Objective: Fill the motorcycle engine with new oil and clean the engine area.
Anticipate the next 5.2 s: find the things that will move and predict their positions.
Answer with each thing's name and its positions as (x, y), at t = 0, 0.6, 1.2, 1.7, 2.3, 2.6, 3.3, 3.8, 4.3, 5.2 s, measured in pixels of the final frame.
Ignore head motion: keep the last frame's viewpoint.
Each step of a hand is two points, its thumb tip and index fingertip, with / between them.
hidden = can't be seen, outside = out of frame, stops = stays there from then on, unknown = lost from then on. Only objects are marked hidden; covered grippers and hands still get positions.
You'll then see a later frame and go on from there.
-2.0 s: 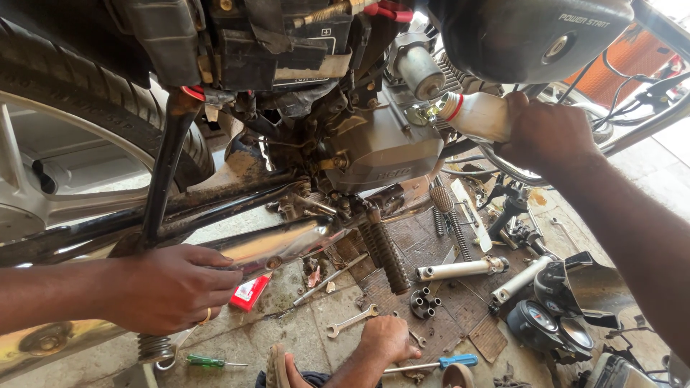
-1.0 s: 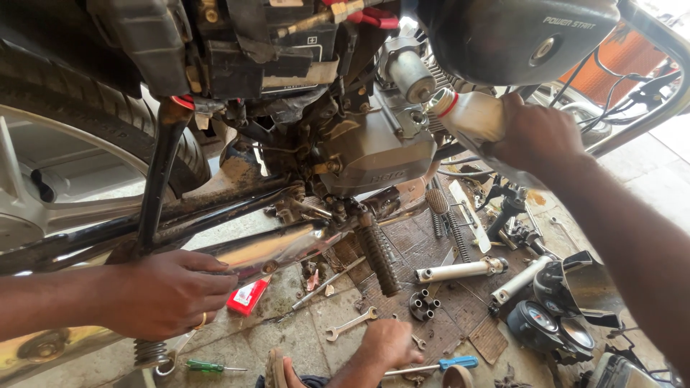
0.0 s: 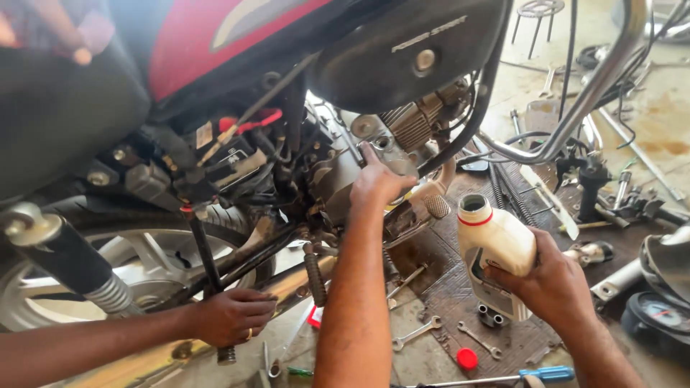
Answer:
white engine oil bottle: (497, 257) (507, 255) (513, 257) (514, 258) (516, 257) (517, 260) (524, 255) (523, 246) (547, 250) (544, 255)
dark cleaning rag: outside outside outside outside outside outside outside outside (400, 265) (357, 200)
left hand: (244, 275)/(266, 279) (304, 176)/(342, 214) (335, 192)/(368, 202) (346, 199)/(356, 185) (353, 236)/(380, 206) (348, 206)/(391, 187) (426, 338)/(414, 306) (387, 375)/(383, 376) (342, 242)/(339, 240) (401, 190)/(377, 153)
right hand: (490, 274)/(525, 232) (498, 272)/(536, 229) (504, 274)/(539, 235) (505, 273)/(538, 233) (506, 272)/(540, 235) (508, 275)/(541, 238) (512, 271)/(548, 242) (514, 264)/(550, 228) (534, 266)/(573, 235) (532, 270)/(570, 236)

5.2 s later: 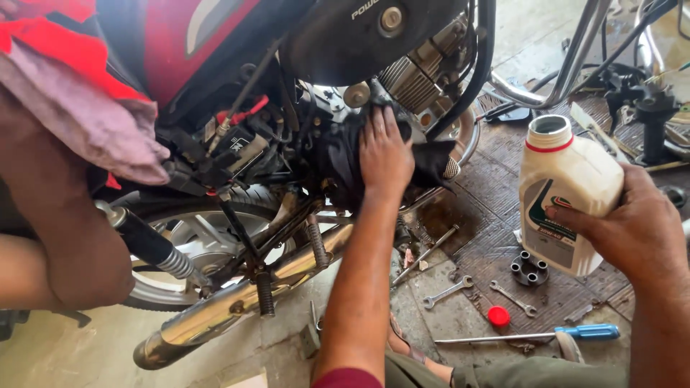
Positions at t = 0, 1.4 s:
dark cleaning rag: (367, 156) (342, 181)
left hand: (413, 141)/(382, 105) (387, 150)/(378, 132)

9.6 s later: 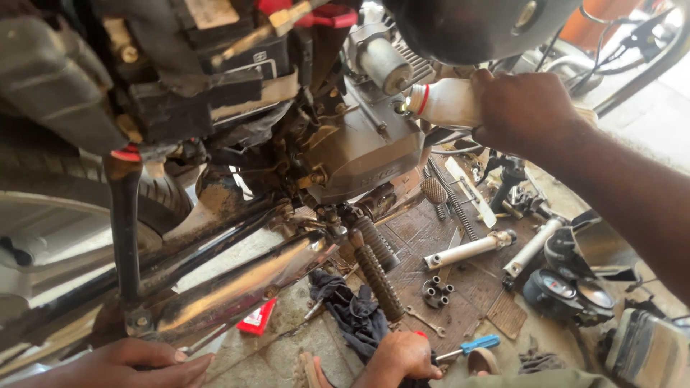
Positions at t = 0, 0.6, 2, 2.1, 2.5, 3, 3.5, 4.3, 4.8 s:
white engine oil bottle: (491, 108) (510, 120) (513, 125) stops
left hand: (439, 378)/(418, 365) (440, 387)/(417, 371) outside/(413, 378) outside/(412, 378) outside/(410, 381) stops
right hand: (481, 136)/(487, 87) (491, 144)/(497, 92) (498, 146)/(500, 96) (496, 147)/(499, 94) (497, 148)/(501, 94) (502, 147)/(501, 97) (500, 145)/(501, 101) (495, 145)/(499, 103) (495, 142)/(497, 103)

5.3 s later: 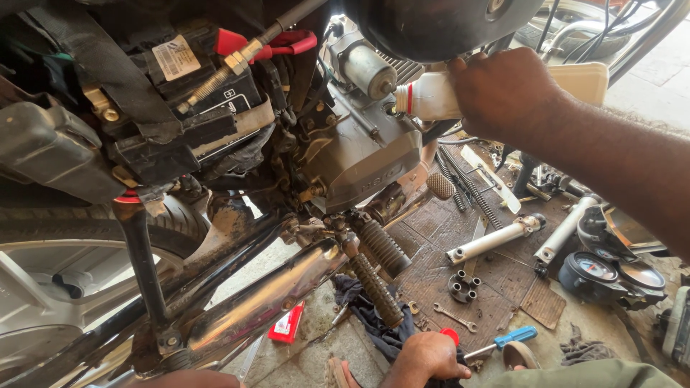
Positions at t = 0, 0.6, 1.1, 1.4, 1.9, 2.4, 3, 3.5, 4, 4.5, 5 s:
white engine oil bottle: (499, 93) (501, 91) (494, 89) (495, 86) (483, 83) (473, 78) (447, 72) (412, 89) (405, 89) (413, 85) (461, 87)
left hand: (469, 378)/(443, 366) (469, 375)/(442, 364) (469, 374)/(444, 362) (469, 372)/(445, 360) (470, 370)/(446, 359) (470, 365)/(447, 353) (468, 357)/(446, 346) (465, 354)/(445, 342) stops
right hand: (477, 111)/(469, 73) (474, 107)/(466, 71) (468, 108)/(464, 72) (463, 101)/(461, 69) (452, 96)/(452, 69) (444, 92)/(446, 61) (419, 90)/(419, 51) (394, 97)/(385, 53) (391, 96)/(379, 54) (391, 95)/(385, 60) (418, 93)/(415, 69)

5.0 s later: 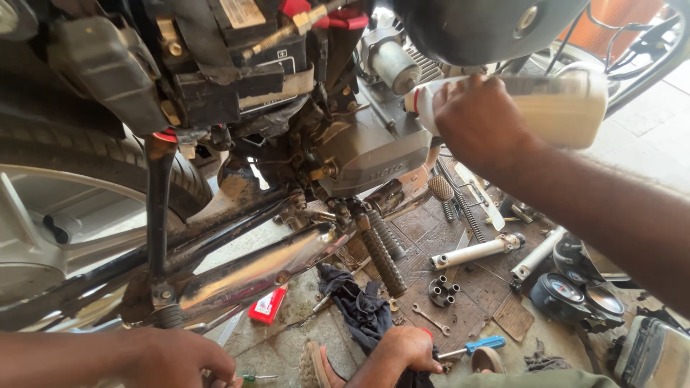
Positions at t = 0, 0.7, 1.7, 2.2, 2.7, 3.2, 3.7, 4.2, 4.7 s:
white engine oil bottle: (520, 108) (541, 312) (529, 327) hidden hidden hidden hidden hidden hidden
dark cleaning rag: (359, 307) (398, 371) (508, 246) (348, 185) (365, 180) (370, 190) (374, 209) (370, 176) (389, 180)
left hand: (439, 375)/(420, 359) (428, 364)/(413, 347) (466, 343)/(430, 286) (460, 331)/(431, 276) (452, 323)/(430, 279) (453, 321)/(432, 280) stops
right hand: (455, 116)/(458, 95) (518, 307)/(520, 280) (455, 244)/(452, 226) (377, 189)/(380, 185) (385, 163)/(392, 160) (393, 183)/(400, 180) (388, 206)/(396, 197) (377, 174)/(398, 166) (391, 146)/(411, 145)

